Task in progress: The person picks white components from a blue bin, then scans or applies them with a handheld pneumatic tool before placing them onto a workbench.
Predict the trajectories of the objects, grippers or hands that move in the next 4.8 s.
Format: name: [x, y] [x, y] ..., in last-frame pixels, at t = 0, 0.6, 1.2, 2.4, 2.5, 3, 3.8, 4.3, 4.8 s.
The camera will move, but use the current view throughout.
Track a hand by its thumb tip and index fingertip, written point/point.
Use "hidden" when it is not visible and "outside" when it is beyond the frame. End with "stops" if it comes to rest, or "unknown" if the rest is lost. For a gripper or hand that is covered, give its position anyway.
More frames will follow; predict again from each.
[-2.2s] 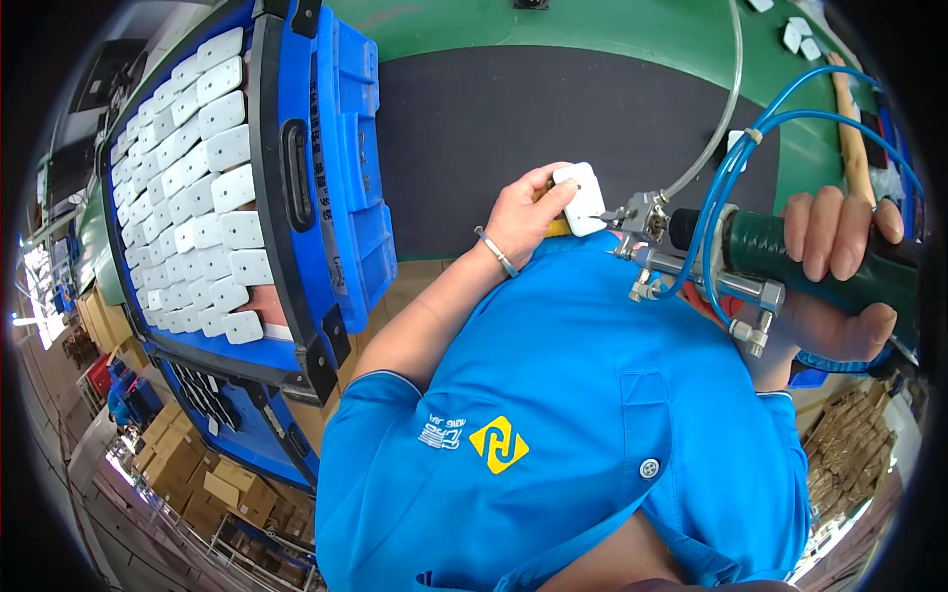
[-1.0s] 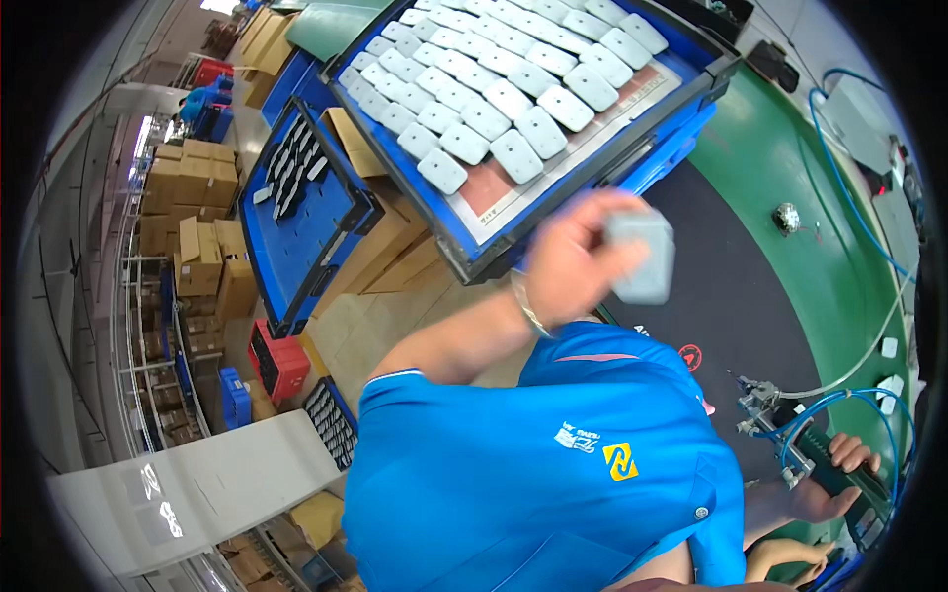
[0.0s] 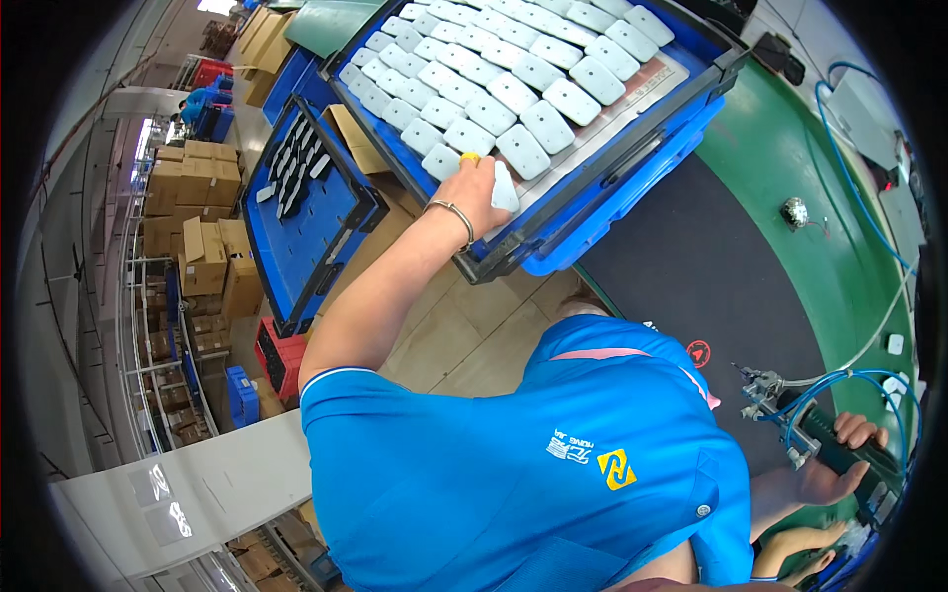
green pneumatic screwdriver: [827, 437] [825, 445] [829, 482] [824, 479] [830, 459] [822, 419] [823, 441] [812, 426] [802, 418]
white rectangular component: [811, 401] [811, 401] [811, 401] [737, 369] [722, 360] [708, 347] [697, 326] [713, 335] [712, 338]
left hand: [499, 213]/[493, 169] [499, 199]/[478, 177] [693, 312]/[726, 279] [725, 367]/[730, 349] [708, 355]/[715, 339] [701, 348]/[710, 330] [691, 329]/[700, 312] [705, 338]/[711, 319] [705, 339]/[711, 321]
right hand: [858, 469]/[876, 429] [852, 472]/[871, 437] [832, 505]/[858, 476] [832, 499]/[859, 464] [841, 480]/[867, 437] [852, 459]/[878, 406] [849, 492]/[879, 437] [838, 481]/[870, 420] [828, 469]/[854, 412]

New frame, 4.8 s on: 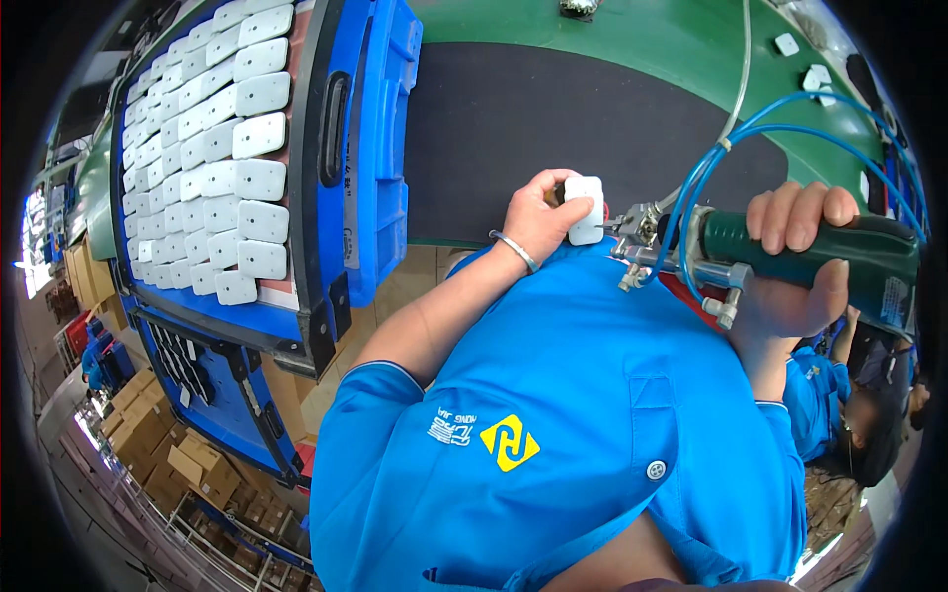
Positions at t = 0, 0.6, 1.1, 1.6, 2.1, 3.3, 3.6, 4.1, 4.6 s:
green pneumatic screwdriver: [767, 244] [786, 257] [771, 257] [822, 259] [813, 219] [830, 233] [867, 249] [898, 293] [891, 248]
white rectangular component: [585, 209] [588, 209] [591, 214] [529, 216] [267, 310] hidden hidden hidden hidden
left hand: [585, 205]/[578, 180] [576, 202]/[577, 180] [579, 206]/[574, 188] [519, 211]/[507, 182] [268, 304]/[251, 289] [288, 309]/[253, 307] [495, 210]/[490, 136] [764, 57]/[758, 40] [777, 55]/[777, 46]
right hand: [847, 292]/[841, 193] [877, 333]/[881, 220] [855, 325]/[857, 218] [900, 326]/[905, 252] [890, 249]/[877, 170] [866, 243]/[862, 168] [854, 249]/[865, 199] [889, 306]/[899, 272] [886, 283]/[902, 242]

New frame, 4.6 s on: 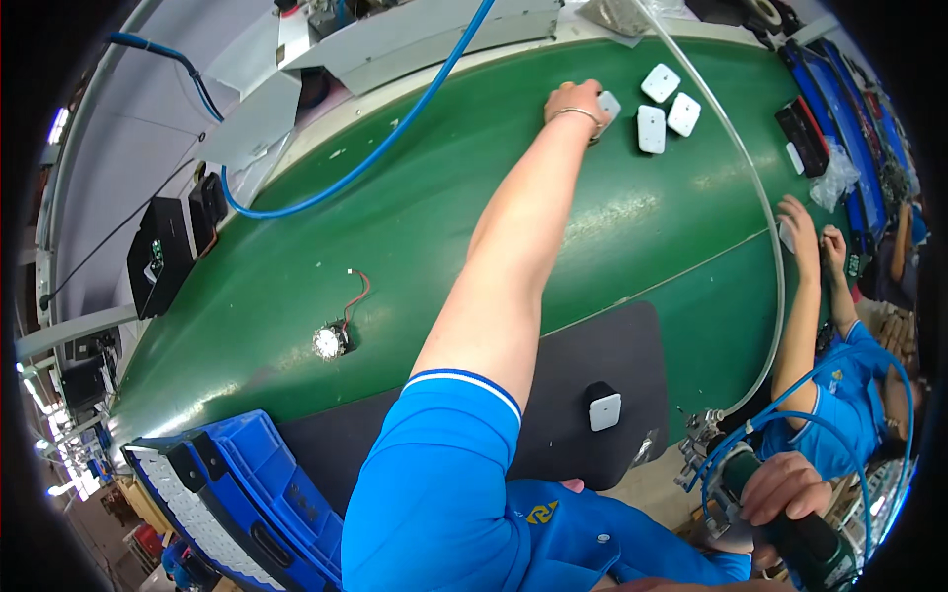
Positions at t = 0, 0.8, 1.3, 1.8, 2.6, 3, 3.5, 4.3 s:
green pneumatic screwdriver: [778, 511] outside outside outside outside outside outside outside
white rectangular component: [606, 107] [453, 495] [441, 519] [430, 540] [420, 534] [423, 537] [415, 531] [439, 528]
left hand: [611, 117]/[606, 97] [464, 483]/[457, 457] unknown
right hand: [745, 567]/[794, 518] outside outside outside outside outside outside outside

